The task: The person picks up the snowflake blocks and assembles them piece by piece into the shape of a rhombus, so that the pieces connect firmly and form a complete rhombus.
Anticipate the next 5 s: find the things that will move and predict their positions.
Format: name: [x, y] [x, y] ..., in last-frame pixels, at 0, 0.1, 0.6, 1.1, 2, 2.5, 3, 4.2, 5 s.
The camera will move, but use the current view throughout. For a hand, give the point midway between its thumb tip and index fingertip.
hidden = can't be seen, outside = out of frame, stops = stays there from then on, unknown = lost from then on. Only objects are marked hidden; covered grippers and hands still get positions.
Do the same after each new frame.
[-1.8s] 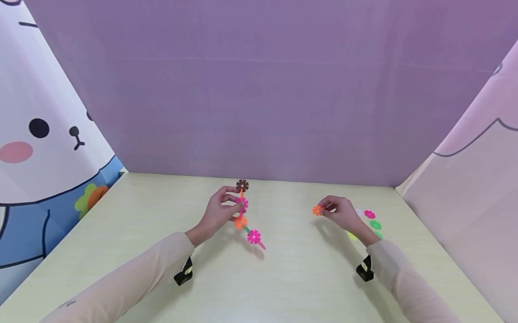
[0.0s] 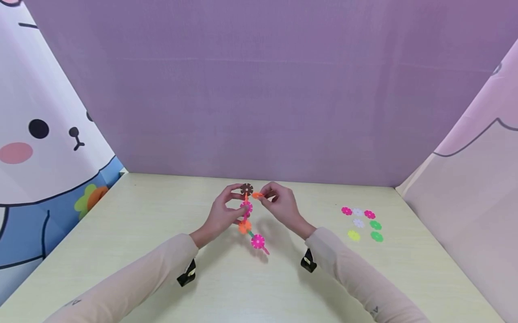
multicolored snowflake block chain: [245, 226] [245, 226] [247, 226] [250, 225] [254, 229] stops
orange snowflake block: [257, 195] [257, 195] [257, 194] [256, 194] [256, 197] [256, 197] [256, 198] [253, 199] [246, 201]
right hand: [257, 197] [257, 197] [258, 197] [256, 196] [257, 200] [257, 200] [254, 200] [260, 202] [304, 218]

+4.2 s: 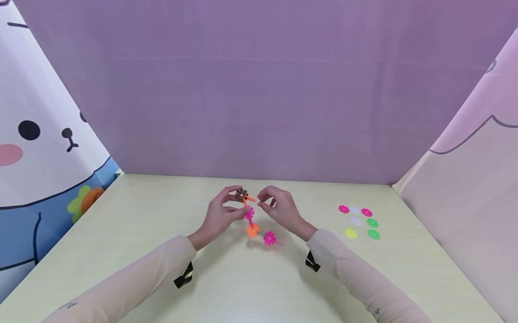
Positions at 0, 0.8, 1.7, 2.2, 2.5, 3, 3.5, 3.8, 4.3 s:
orange snowflake block: [250, 199] [243, 201] [236, 203] [235, 203] [236, 204] stops
yellow snowflake block: [350, 233] [350, 233] [351, 234] [351, 235] [351, 234] [349, 235] [328, 223] [311, 219] [285, 216]
left hand: [244, 199] [237, 203] [229, 205] [229, 205] [230, 206] stops
right hand: [257, 202] [301, 217] [344, 232] [348, 238] [349, 237] [348, 232] [328, 220] [312, 216] [286, 213]

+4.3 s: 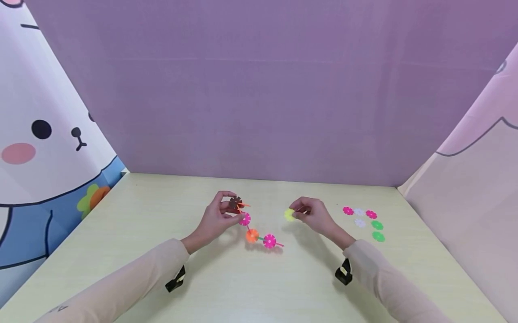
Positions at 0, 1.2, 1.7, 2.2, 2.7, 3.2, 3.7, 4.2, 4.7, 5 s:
yellow snowflake block: [290, 214] [259, 208] [258, 209] [258, 208] [257, 208] stops
right hand: [290, 212] [260, 206] [259, 207] [259, 206] [258, 206] [256, 208] stops

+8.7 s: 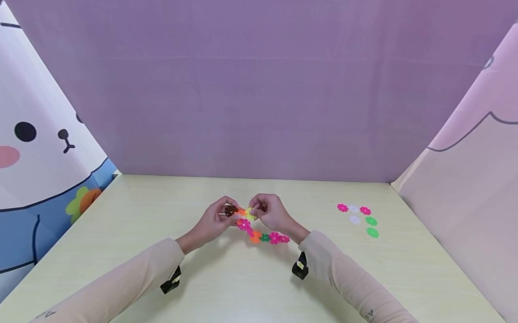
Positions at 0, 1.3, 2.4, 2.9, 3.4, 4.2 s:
left hand: [238, 213] [242, 215] [240, 216] [239, 217] [240, 220] [240, 224]

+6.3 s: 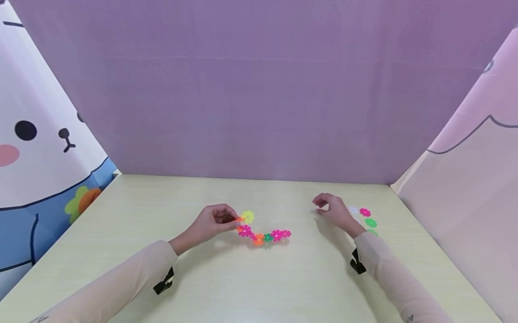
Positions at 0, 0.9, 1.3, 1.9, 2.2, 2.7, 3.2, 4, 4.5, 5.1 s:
pink snowflake block: [341, 208] [341, 208] [342, 208] [344, 210] [340, 207] [318, 207] [290, 211] [262, 211] [258, 211] [257, 212]
right hand: [314, 207] [339, 208] [339, 208] [346, 208] [341, 205] [319, 207] [291, 211] [263, 211] [259, 211] [257, 212]

